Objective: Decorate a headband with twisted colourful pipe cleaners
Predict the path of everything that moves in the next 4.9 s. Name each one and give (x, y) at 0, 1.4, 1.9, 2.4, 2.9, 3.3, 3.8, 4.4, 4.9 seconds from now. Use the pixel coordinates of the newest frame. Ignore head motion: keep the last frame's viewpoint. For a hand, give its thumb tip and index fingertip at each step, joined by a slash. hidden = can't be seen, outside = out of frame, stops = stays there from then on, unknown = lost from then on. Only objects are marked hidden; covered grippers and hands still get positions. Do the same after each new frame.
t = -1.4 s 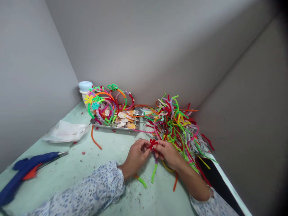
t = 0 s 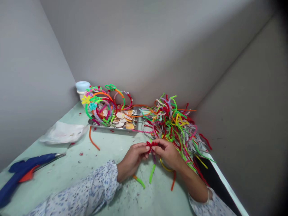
red pipe cleaner flower: (151, 146) (150, 145) (151, 148) (151, 150) (149, 145) (150, 147) (149, 153) (148, 144) (148, 144)
left hand: (151, 149)/(150, 149) (149, 148)/(150, 148) (153, 150)/(150, 154) (155, 154)/(153, 158) (151, 147)/(149, 151) (152, 150)/(149, 155) (152, 157)/(150, 159) (149, 147)/(149, 151) (148, 145)/(149, 149)
right hand: (153, 147)/(151, 146) (152, 148)/(149, 146) (153, 151)/(151, 150) (153, 150)/(152, 153) (152, 148)/(151, 145) (152, 149)/(150, 145) (152, 151)/(150, 153) (150, 146)/(149, 147) (150, 146)/(148, 145)

